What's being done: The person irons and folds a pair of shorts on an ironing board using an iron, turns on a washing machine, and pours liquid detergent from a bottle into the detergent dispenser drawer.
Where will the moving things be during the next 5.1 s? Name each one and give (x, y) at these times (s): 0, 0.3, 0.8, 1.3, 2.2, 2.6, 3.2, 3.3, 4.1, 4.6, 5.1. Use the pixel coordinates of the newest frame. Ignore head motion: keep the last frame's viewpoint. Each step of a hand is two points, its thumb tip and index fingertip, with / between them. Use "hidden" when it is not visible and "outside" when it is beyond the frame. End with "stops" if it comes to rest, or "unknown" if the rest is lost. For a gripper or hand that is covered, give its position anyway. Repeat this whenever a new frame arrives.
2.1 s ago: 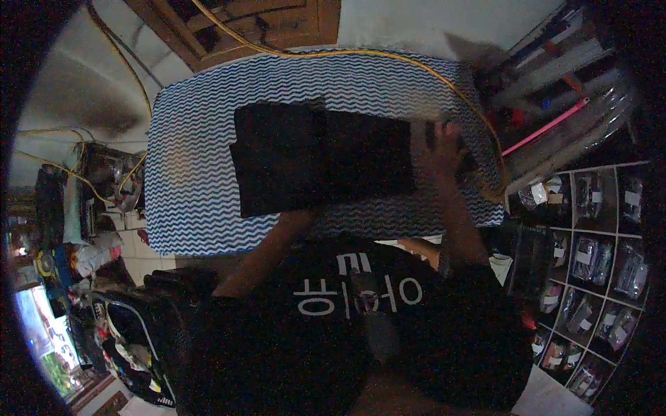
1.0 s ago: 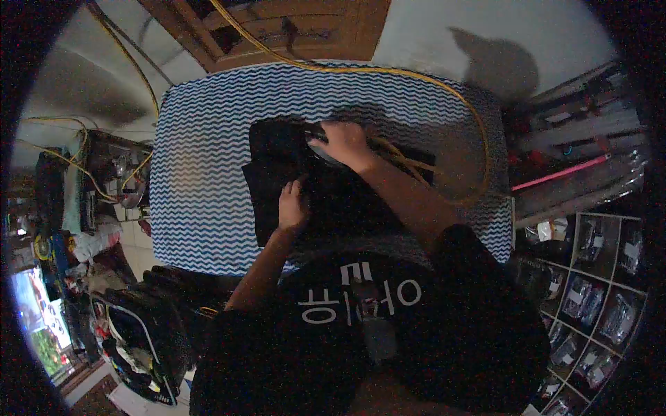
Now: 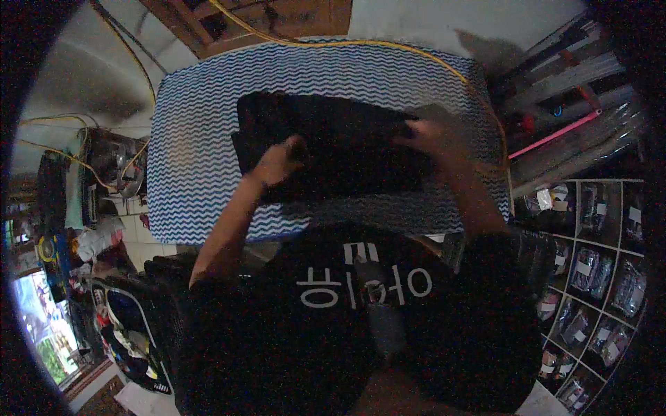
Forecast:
steam iron with yellow hose: (421, 144) (350, 171) (327, 183) (455, 152) (457, 151) (456, 149) (456, 149) (455, 148) (279, 135) (300, 111) (407, 145)
left hand: (303, 164)/(302, 144) (305, 156)/(307, 138) (306, 155)/(303, 145) (251, 186)/(233, 182) (255, 189)/(240, 186) (378, 145)/(370, 125) (385, 204)/(390, 182) (379, 211)/(388, 189) (255, 196)/(248, 193) (251, 188)/(249, 185) (248, 158)/(248, 156)
right hand: (394, 142)/(399, 128) (331, 186)/(338, 168) (310, 198)/(317, 184) (452, 133)/(463, 123) (453, 133)/(465, 125) (452, 133)/(465, 125) (451, 135)/(461, 125) (449, 129)/(459, 121) (266, 143)/(275, 127) (284, 99)/(302, 90) (386, 126)/(402, 115)

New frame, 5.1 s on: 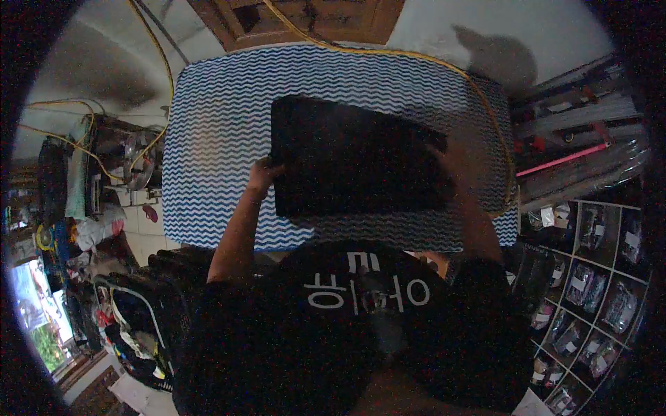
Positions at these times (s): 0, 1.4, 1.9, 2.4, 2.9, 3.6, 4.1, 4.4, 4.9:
steam iron with yellow hose: (442, 168) (326, 148) (323, 124) (367, 193) (341, 194) (468, 176) (488, 179) stops
left hand: (283, 164)/(280, 161) (276, 203)/(279, 202) (283, 208)/(280, 205) (282, 211)/(281, 208) (278, 210)/(274, 209) (278, 210)/(274, 206) (384, 206)/(385, 197) (421, 209)/(426, 200) (425, 208)/(431, 199)
right hand: (426, 148)/(439, 138) (306, 146)/(322, 134) (303, 123)/(319, 109) (348, 195)/(364, 181) (321, 197)/(335, 181) (451, 161)/(465, 146) (440, 136)/(444, 129) (436, 133)/(441, 129) (433, 132)/(436, 128)

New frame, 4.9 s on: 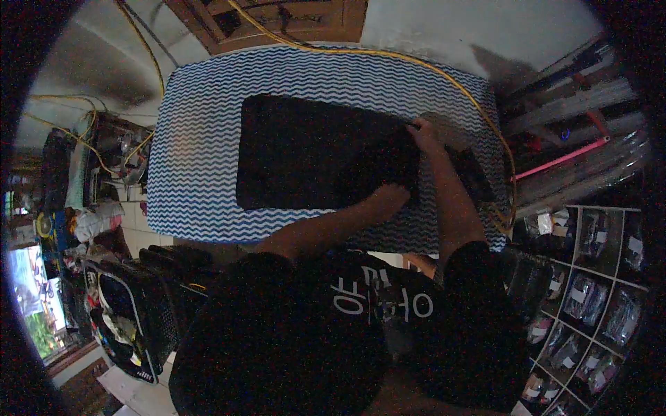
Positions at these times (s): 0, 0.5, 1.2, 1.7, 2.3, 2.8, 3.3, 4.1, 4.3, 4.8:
black shorts: (326, 155) (321, 154) (307, 151) (279, 154) (340, 133) (334, 149) (334, 156) stops
steam iron with yellow hose: (470, 175) (470, 175) (470, 175) (470, 175) (470, 175) (470, 175) (470, 175) (461, 180) (447, 176) (309, 193)
left hand: (395, 206)/(402, 196) (385, 219)/(394, 203) (323, 214)/(318, 189) (299, 206)/(293, 221) (242, 93)/(259, 96) (289, 189)/(286, 185) (291, 195)/(284, 187) (236, 191)/(231, 182) (216, 202)/(212, 193) (209, 210)/(204, 202)
right hand: (407, 127)/(412, 123) (392, 149)/(405, 130) (352, 149)/(363, 133) (307, 123)/(309, 110) (423, 76)/(429, 61) (380, 167)/(384, 154) (390, 183)/(386, 166) (458, 167)/(471, 152) (441, 168)/(449, 147) (289, 202)/(300, 186)

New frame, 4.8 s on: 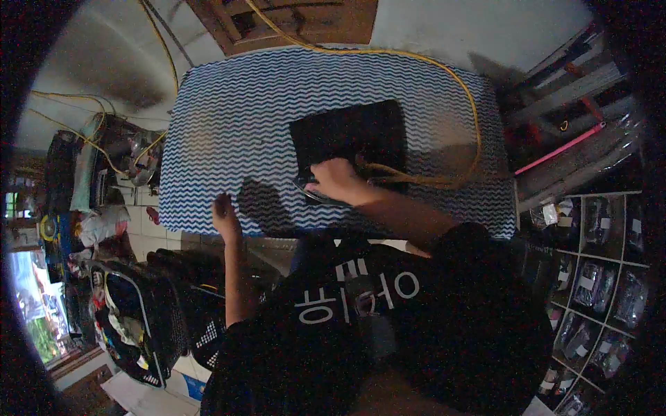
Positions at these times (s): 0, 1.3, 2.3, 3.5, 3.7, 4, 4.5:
black shorts: (350, 146) (350, 146) (384, 289) hidden hidden hidden hidden
steam iron with yellow hose: (328, 183) (428, 144) (448, 152) (448, 152) (448, 152) (448, 152) hidden
left hand: (227, 201)/(222, 194) (310, 187)/(307, 190) (328, 272)/(330, 252) (371, 310)/(373, 301) (316, 308)/(313, 300) (239, 333)/(235, 329) (247, 338)/(242, 337)
right hand: (310, 189)/(321, 174) (412, 127)/(425, 120) (398, 317)/(399, 307) (431, 309)/(433, 302) (407, 286)/(405, 280) (296, 286)/(293, 282) (226, 322)/(223, 320)

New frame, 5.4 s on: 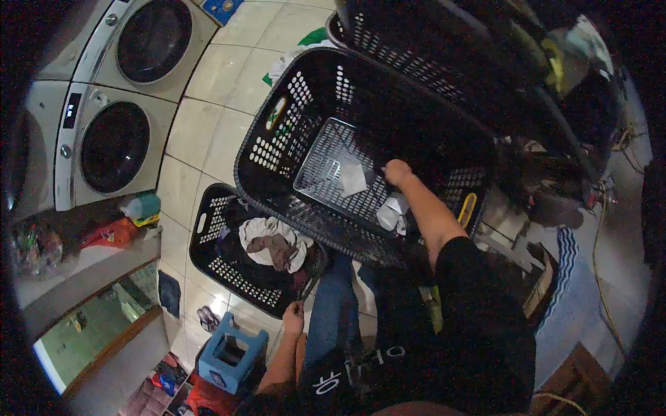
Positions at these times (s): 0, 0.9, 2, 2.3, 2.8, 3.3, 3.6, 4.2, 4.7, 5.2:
black garment: (408, 148) (294, 354) (521, 389) (521, 389) (521, 389) (521, 389) hidden hidden hidden hidden
left hand: (302, 307)/(301, 303) (285, 395)/(312, 387) (221, 340)/(222, 330) (182, 331)/(185, 333) (140, 311)/(144, 310) (127, 292)/(131, 288) (101, 224)/(102, 215) (84, 110)/(77, 98) (81, 104)/(77, 94) (106, 126)/(104, 124)
right hand: (385, 171)/(389, 173) (372, 388)/(357, 385) (475, 332)/(484, 324) (203, 325)/(205, 315) (138, 290)/(138, 281) (191, 269)/(199, 265) (133, 208)/(140, 200) (161, 102)/(174, 98) (161, 47)/(167, 47) outside

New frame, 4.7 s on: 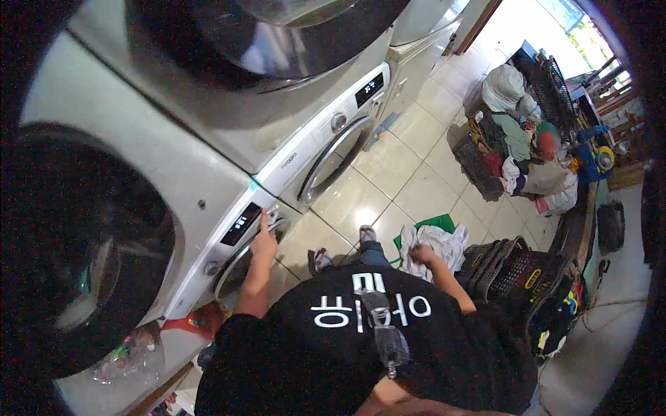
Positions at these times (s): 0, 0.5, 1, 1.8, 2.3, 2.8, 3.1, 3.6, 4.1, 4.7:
white detergent dispenser drawer: (285, 166) (285, 166) (285, 166) (285, 166) (288, 161) (300, 166) (316, 188) (324, 193) stops
left hand: (271, 234)/(260, 208) (309, 283)/(293, 269) (323, 277)/(313, 270) (320, 293)/(316, 289) (298, 329)/(294, 323) (305, 386)/(305, 383) (310, 371)/(307, 368) (281, 374)/(277, 370) (253, 364)/(251, 361) (236, 325)/(229, 321)
right hand: (408, 254)/(410, 254) (382, 109)/(389, 88) (380, 107)/(382, 85) (392, 228)/(386, 224) (298, 159)/(294, 170) (309, 167)/(301, 175) (334, 190)/(324, 197) (327, 252)/(331, 249) (241, 326)/(241, 322) (214, 304)/(214, 298)

